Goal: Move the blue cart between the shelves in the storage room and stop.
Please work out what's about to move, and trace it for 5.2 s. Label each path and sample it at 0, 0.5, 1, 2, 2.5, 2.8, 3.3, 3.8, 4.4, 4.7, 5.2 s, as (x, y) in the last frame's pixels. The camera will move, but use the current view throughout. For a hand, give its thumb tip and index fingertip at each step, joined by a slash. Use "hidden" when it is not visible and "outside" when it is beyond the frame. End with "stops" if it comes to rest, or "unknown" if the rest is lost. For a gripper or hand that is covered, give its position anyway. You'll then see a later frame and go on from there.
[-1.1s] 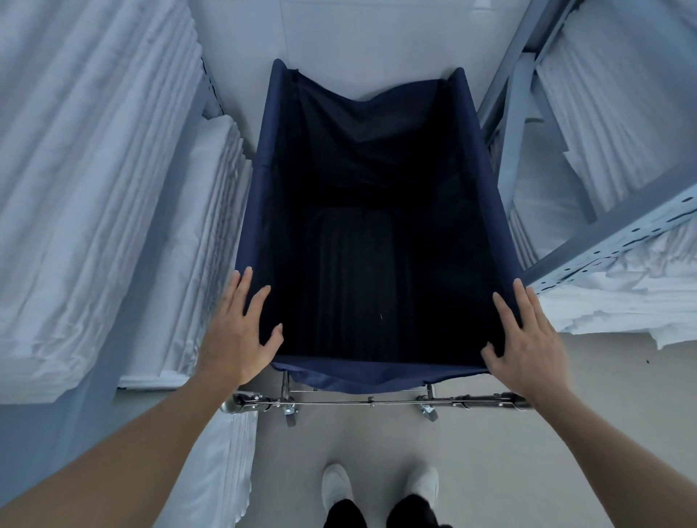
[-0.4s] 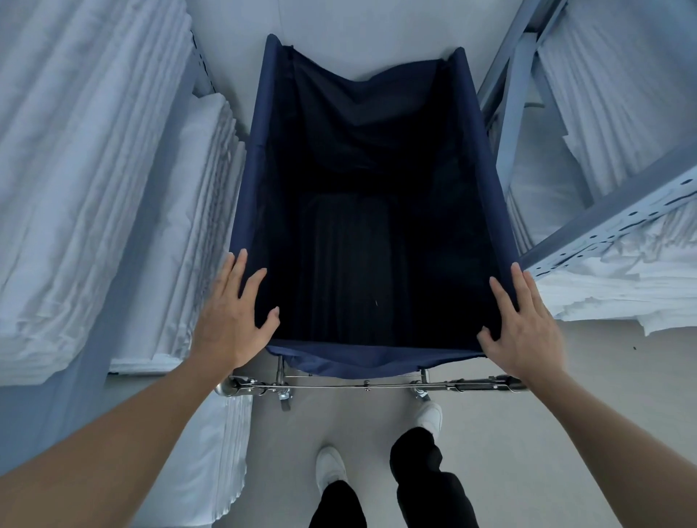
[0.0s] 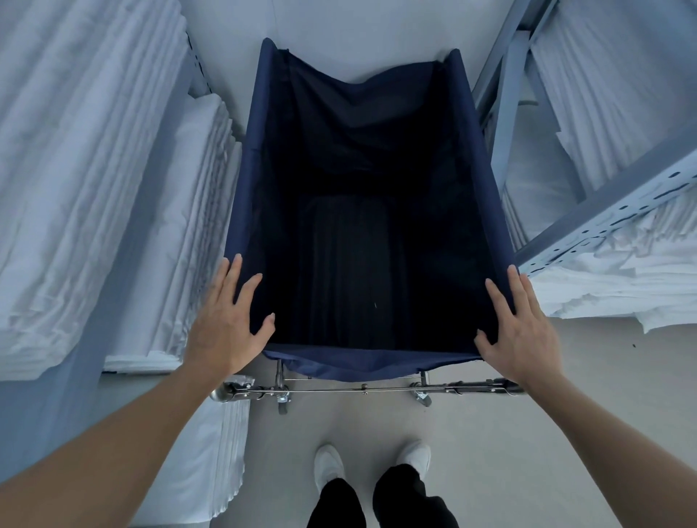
blue fabric laundry cart: (363, 220) (380, 256) (383, 302) (371, 242) (362, 231) (358, 228) (347, 221) (358, 217) (362, 214) stops
left hand: (269, 318)/(255, 279) (274, 361)/(257, 319) (274, 424)/(256, 378) (271, 335)/(255, 297) (264, 312)/(247, 275) (261, 303)/(245, 266) (259, 298)/(244, 264) (260, 305)/(247, 271) stops
right hand: (480, 337)/(493, 283) (496, 373)/(509, 317) (515, 426)/(523, 365) (489, 344)/(500, 290) (476, 327)/(487, 276) stops

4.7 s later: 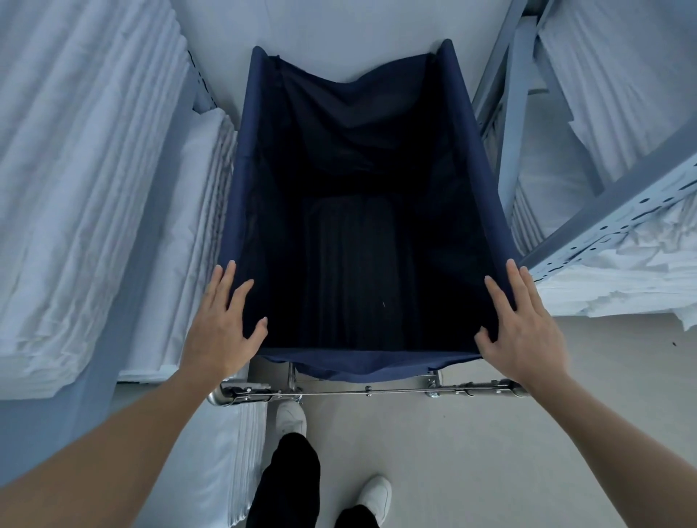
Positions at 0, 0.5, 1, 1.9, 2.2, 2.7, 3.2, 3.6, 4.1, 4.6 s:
blue fabric laundry cart: (363, 220) (361, 221) (357, 220) (350, 209) (353, 208) (350, 215) (350, 217) (351, 218) (363, 216) (366, 217)
left hand: (263, 320)/(248, 287) (262, 321)/(247, 288) (260, 319)/(246, 288) (256, 318)/(243, 289) (259, 318)/(244, 289) (258, 319)/(246, 286) (259, 320)/(246, 286) (262, 319)/(248, 287) (275, 325)/(258, 292) (280, 326)/(261, 292)
right hand: (485, 335)/(492, 283) (486, 337)/(492, 284) (483, 337)/(489, 284) (486, 341)/(491, 286) (490, 341)/(491, 288) (487, 339)/(494, 284) (485, 336)/(493, 282) (490, 339)/(495, 283) (502, 340)/(505, 285) (505, 339)/(508, 283)

